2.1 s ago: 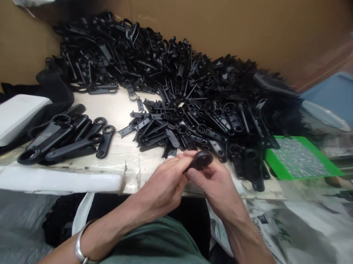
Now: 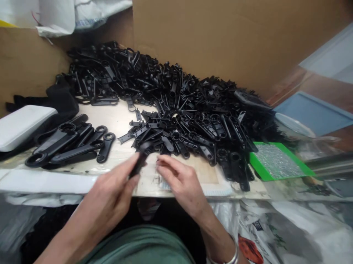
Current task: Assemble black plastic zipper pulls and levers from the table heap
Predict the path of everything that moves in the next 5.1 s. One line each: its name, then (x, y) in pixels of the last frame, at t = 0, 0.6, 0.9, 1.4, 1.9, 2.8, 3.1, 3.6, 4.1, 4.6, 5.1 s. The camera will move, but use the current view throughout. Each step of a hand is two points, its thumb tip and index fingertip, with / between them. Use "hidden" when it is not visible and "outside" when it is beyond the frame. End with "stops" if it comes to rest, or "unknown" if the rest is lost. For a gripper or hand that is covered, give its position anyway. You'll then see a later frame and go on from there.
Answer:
black plastic lever with ring ends: (140, 161) (96, 150) (95, 156) stops
black plastic lever with ring ends: hidden (187, 147) (177, 175) (147, 182) (156, 179) (162, 172) (165, 174) (161, 165) (158, 161) (172, 167) (178, 167)
flat black plastic cover strip: hidden hidden hidden (167, 145) (189, 173) (166, 166) (167, 172) (163, 158) (157, 157) (172, 166) (179, 167)
left hand: (141, 178)/(145, 153) (96, 151)/(96, 139) (157, 177)/(162, 161) (157, 180)/(160, 177) (158, 172)/(168, 168) (172, 179)/(174, 162) (172, 180)/(177, 163) (170, 163)/(172, 153) (162, 161)/(161, 148) (175, 173)/(182, 160) (172, 175)/(182, 166)
right hand: (163, 166)/(158, 159) (189, 154)/(192, 147) (191, 177)/(191, 167) (169, 147)/(172, 145) (195, 162)/(193, 155) (174, 162)/(170, 157) (169, 169)/(163, 161) (173, 163)/(175, 151) (169, 172)/(166, 164) (176, 164)/(174, 155) (170, 171)/(172, 166)

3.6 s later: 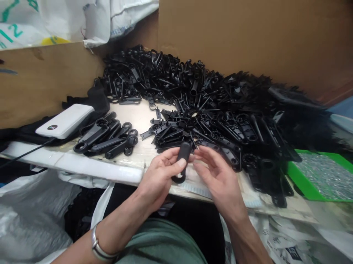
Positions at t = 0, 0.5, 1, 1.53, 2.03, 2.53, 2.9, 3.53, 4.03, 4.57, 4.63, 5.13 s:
black plastic lever with ring ends: (181, 162) (179, 157) (191, 166) (199, 170) (195, 161) (128, 145) (126, 145) (123, 147) stops
flat black plastic cover strip: (183, 155) (177, 154) (191, 165) (198, 166) (193, 160) (125, 144) hidden hidden hidden hidden hidden hidden
black plastic lever with ring ends: hidden hidden hidden hidden hidden hidden hidden hidden (201, 139) (190, 158) (189, 159) (191, 162)
flat black plastic cover strip: hidden hidden hidden hidden hidden hidden (189, 150) (208, 164) (227, 179) (202, 163) (199, 159) (193, 154)
left hand: (191, 161)/(193, 151) (182, 158)/(182, 145) (195, 172)/(202, 160) (191, 174)/(202, 166) (190, 164)/(199, 156) (117, 157)/(128, 140) (122, 147)/(125, 139) (208, 143)/(206, 147) (218, 143)/(204, 135) (189, 144)/(200, 151) (189, 144)/(202, 150) (196, 152)/(205, 143)
right hand: (193, 162)/(195, 149) (189, 170)/(186, 162) (196, 163)/(194, 154) (189, 169)/(191, 165) (191, 162)/(194, 147) (185, 160)/(181, 155) (191, 161)/(191, 161) unknown

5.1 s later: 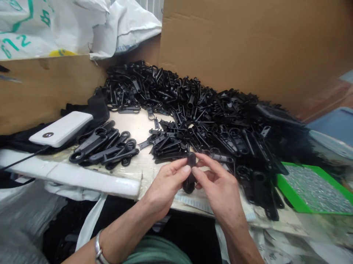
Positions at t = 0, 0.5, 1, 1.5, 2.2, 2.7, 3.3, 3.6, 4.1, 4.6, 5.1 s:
black plastic lever with ring ends: (190, 175) (189, 173) (190, 167) (192, 172) (192, 176) (194, 181) (194, 178) (197, 180) (191, 172) (190, 160) (203, 168)
flat black plastic cover strip: (191, 167) (190, 167) (190, 167) (192, 171) (192, 175) (193, 180) (194, 177) (196, 179) (191, 172) hidden hidden
left hand: (194, 165)/(203, 157) (195, 167)/(200, 155) (197, 177)/(201, 158) (194, 178)/(201, 164) (197, 184)/(202, 173) (197, 187)/(205, 174) (196, 182)/(203, 171) (197, 185)/(206, 174) (192, 175)/(199, 170) (201, 168)/(200, 164) (201, 182)/(206, 185)
right hand: (194, 166)/(194, 154) (196, 169)/(195, 156) (194, 164)/(197, 151) (199, 162)/(196, 156) (197, 170)/(196, 165) (198, 177)/(195, 170) (198, 174)/(196, 168) (199, 177)/(199, 171) (197, 172)/(196, 166) (198, 173)/(193, 166) (194, 171)/(194, 156)

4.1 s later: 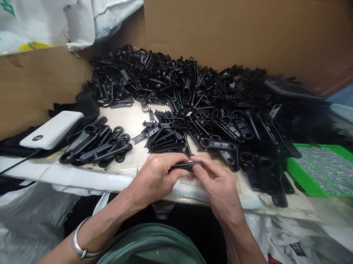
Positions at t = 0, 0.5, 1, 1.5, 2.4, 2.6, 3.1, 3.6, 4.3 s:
black plastic lever with ring ends: (185, 165) (183, 152) (197, 159) (194, 166) (194, 172) (194, 173) (137, 162) (116, 153) (115, 153)
flat black plastic cover strip: (185, 164) hidden hidden hidden (194, 171) (194, 172) (134, 160) hidden hidden
left hand: (186, 168)/(193, 162) (195, 159)/(195, 155) (196, 175)/(201, 177) (192, 179)/(194, 187) (187, 177)/(195, 174) (188, 175)/(196, 172) (126, 170)/(133, 161) (95, 144)/(96, 139) (207, 141)/(206, 146)
right hand: (192, 164)/(190, 157) (193, 165)/(187, 157) (186, 163)/(187, 147) (183, 169)/(183, 163) (193, 174)/(192, 167) (189, 172)/(188, 166) (198, 156)/(193, 153) (174, 151)/(170, 151) (237, 178)/(236, 169)

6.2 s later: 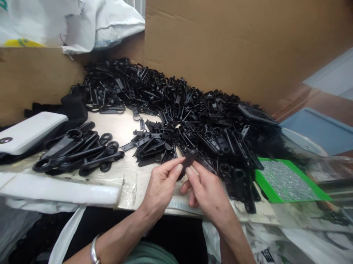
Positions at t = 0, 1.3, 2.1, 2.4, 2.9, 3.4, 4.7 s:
black plastic lever with ring ends: (186, 166) (181, 171) (176, 161) (183, 170) (182, 177) (184, 181) (184, 197)
flat black plastic cover strip: (188, 162) (182, 170) hidden hidden hidden hidden (184, 197)
left hand: (185, 165)/(188, 158) (186, 175)/(192, 171) (185, 167)/(186, 165) (184, 180)/(188, 182) (176, 189)/(190, 186) (184, 192)/(186, 197) (192, 206)/(183, 219)
right hand: (187, 167)/(181, 159) (193, 163)/(190, 161) (181, 174)/(177, 172) (180, 176)/(183, 158) (174, 182)/(177, 176) (177, 186)/(181, 179) (192, 176)/(185, 190)

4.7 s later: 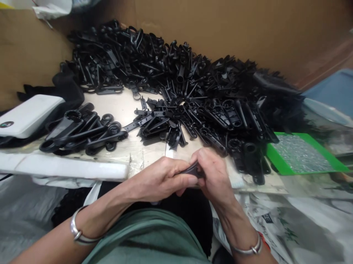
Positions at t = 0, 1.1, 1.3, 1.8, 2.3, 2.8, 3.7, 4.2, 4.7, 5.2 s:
black plastic lever with ring ends: (191, 170) (193, 167) (191, 161) (172, 163) (96, 143) (105, 137) (102, 142) (103, 141) (116, 135) (116, 135)
flat black plastic cover strip: (191, 169) (192, 166) (190, 160) (169, 163) (133, 148) (101, 134) hidden hidden (113, 133) (113, 133)
flat black plastic cover strip: hidden hidden hidden hidden hidden hidden (122, 128) (159, 119) (211, 160) (238, 178)
left hand: (200, 177)/(190, 189) (179, 175)/(190, 177) (183, 172)/(190, 176) (164, 173)/(172, 175) (92, 150)/(102, 135) (102, 147)/(104, 139) (105, 147)/(110, 140) (116, 148)/(117, 130) (202, 173)/(212, 161) (221, 138)/(217, 143)
right hand: (199, 149)/(192, 164) (184, 168)/(186, 162) (182, 164)/(185, 160) (170, 166)/(169, 145) (138, 113)/(138, 113) (140, 99)/(143, 104) (126, 121)/(126, 120) (162, 113)/(159, 118) (220, 159)/(218, 148) (239, 174)/(238, 162)

